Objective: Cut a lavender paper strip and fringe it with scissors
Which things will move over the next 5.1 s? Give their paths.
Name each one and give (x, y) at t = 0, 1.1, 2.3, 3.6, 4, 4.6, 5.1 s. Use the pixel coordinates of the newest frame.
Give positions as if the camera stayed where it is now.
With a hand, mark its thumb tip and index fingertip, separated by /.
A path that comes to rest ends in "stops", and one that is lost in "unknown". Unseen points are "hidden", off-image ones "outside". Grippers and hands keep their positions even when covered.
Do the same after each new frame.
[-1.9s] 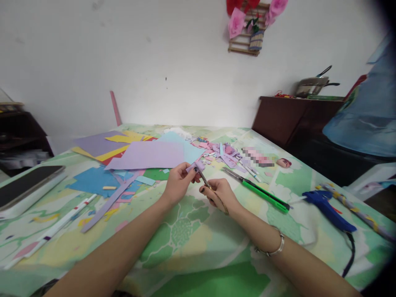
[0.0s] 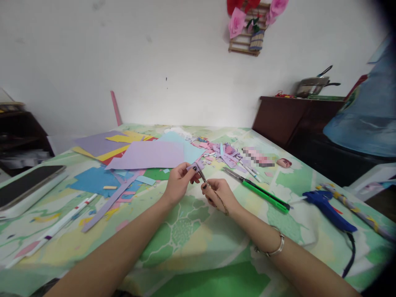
gold-handled scissors: (207, 185) (208, 186) (213, 183) (225, 186) (227, 192) (238, 193) (244, 191)
fringed lavender paper strip: (196, 166) (197, 167) (188, 166) (201, 191) (206, 199) (208, 192) (209, 187)
left hand: (199, 168)/(198, 174) (201, 168)/(199, 176) (192, 162)/(194, 165) (203, 188)/(201, 191) (207, 196)/(204, 199) (202, 192)/(200, 191) (193, 186)/(190, 181)
right hand: (199, 184)/(208, 195) (197, 187)/(211, 196) (218, 172)/(212, 194) (214, 184)/(216, 189) (213, 198)/(215, 193) (221, 192)/(225, 188) (227, 189)/(233, 187)

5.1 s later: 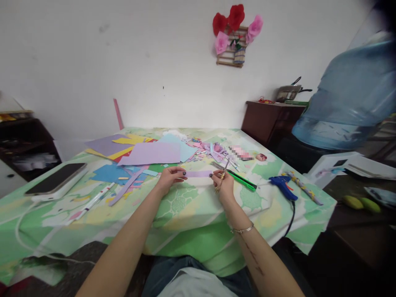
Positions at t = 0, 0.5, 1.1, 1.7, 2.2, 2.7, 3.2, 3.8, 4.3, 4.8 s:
gold-handled scissors: (223, 176) (223, 177) (223, 176) (215, 181) (210, 159) (201, 155) (201, 158) stops
fringed lavender paper strip: (198, 174) (197, 172) (199, 177) (199, 184) (198, 153) (191, 140) (192, 147) (192, 151) stops
left hand: (186, 174)/(185, 171) (180, 168)/(179, 167) (175, 165)/(175, 163) (199, 181)/(197, 184) (198, 151)/(195, 155) (192, 136)/(190, 141) (194, 143)/(191, 148) (195, 146)/(193, 151) stops
right hand: (211, 175)/(215, 174) (212, 174)/(217, 173) (211, 176)/(214, 174) (203, 183)/(205, 180) (204, 157)/(203, 168) (195, 153)/(196, 160) (197, 154)/(196, 166) (197, 156)/(198, 164) stops

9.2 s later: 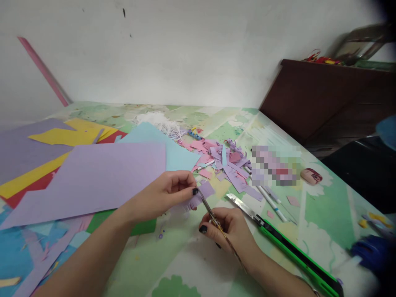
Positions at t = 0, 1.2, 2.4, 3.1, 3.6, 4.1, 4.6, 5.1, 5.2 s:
left hand: (197, 190)/(194, 197) (196, 190)/(194, 196) (198, 190)/(194, 197) (197, 191)/(194, 197) (196, 189)/(194, 194) (192, 187)/(189, 190) (193, 190)/(191, 192) stops

